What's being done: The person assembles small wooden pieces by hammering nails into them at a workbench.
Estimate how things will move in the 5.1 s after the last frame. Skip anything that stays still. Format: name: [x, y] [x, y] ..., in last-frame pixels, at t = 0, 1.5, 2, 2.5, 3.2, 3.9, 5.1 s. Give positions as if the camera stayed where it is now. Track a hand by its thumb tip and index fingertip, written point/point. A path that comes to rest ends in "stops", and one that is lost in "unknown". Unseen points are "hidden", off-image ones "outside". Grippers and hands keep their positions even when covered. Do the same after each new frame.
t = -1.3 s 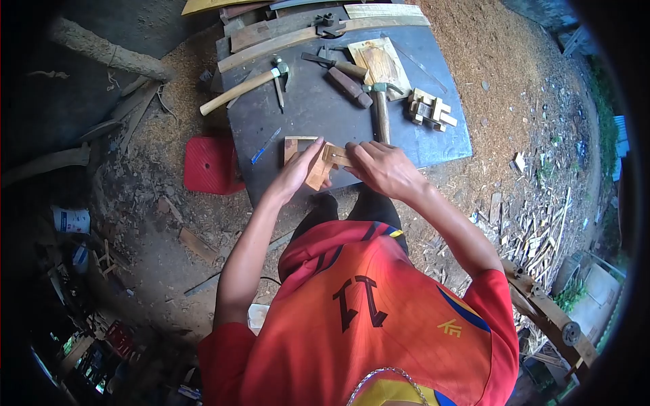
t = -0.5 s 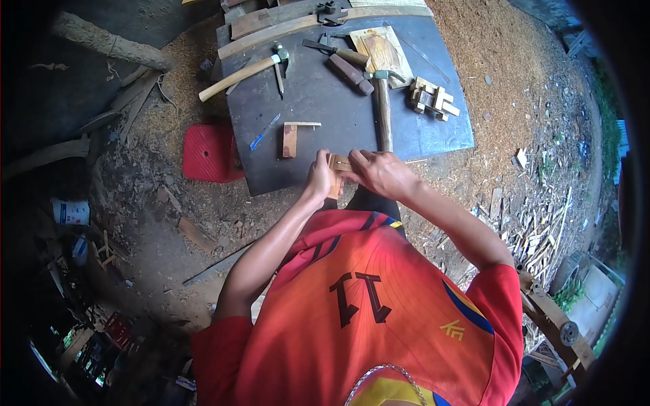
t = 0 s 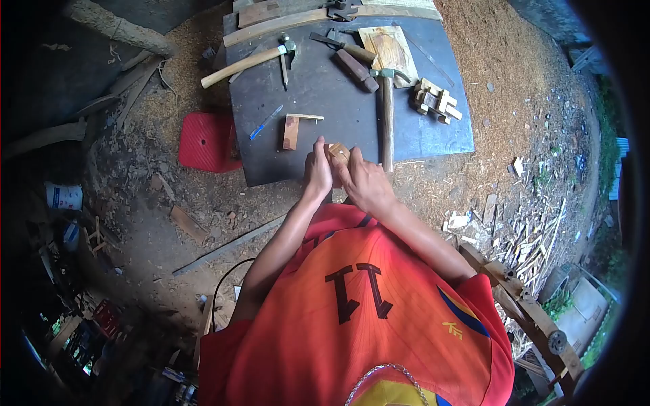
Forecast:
rectangular wooden block: [334, 171] [318, 150] [317, 160] [314, 155] [319, 155] [318, 146] [318, 146]
small wooden piece with metal blade: [340, 153] [367, 135] [343, 126] [341, 128] [342, 129] [359, 135] [391, 206]
claw hammer with worn brown handle: [388, 110] [388, 110] [388, 110] [388, 110] [388, 110] [388, 110] [441, 218]
left hand: [317, 136]/[340, 154] [304, 126]/[324, 141] [302, 134]/[320, 149] [301, 127]/[317, 146] [306, 129]/[323, 148] [350, 147]/[338, 136] [393, 209]/[387, 203]
right hand: [337, 163]/[354, 164] [364, 142]/[374, 146] [343, 134]/[352, 128] [339, 134]/[350, 129] [338, 134]/[353, 131] [347, 133]/[360, 145] [441, 229]/[439, 226]

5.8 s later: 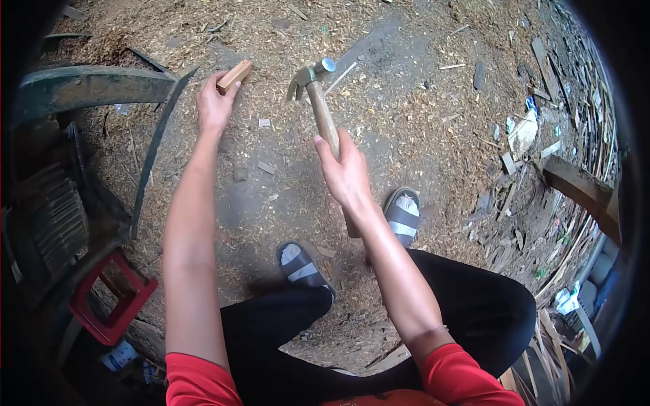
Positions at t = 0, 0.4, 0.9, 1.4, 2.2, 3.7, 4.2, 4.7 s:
small wooden piece with metal blade: [235, 76] [230, 62] [231, 63] [231, 62] [206, 66] hidden hidden hidden
claw hammer with worn brown handle: [326, 127] [283, 72] [273, 63] [268, 54] [305, 66] hidden hidden hidden
left hand: [238, 83]/[227, 75] [235, 66]/[224, 58] [234, 69]/[225, 61] [235, 69]/[225, 61] [199, 68]/[203, 67] unknown
right hand: [321, 138]/[328, 139] [275, 81]/[288, 82] [259, 63]/[275, 49] [256, 52]/[269, 39] [283, 61]/[317, 53] unknown

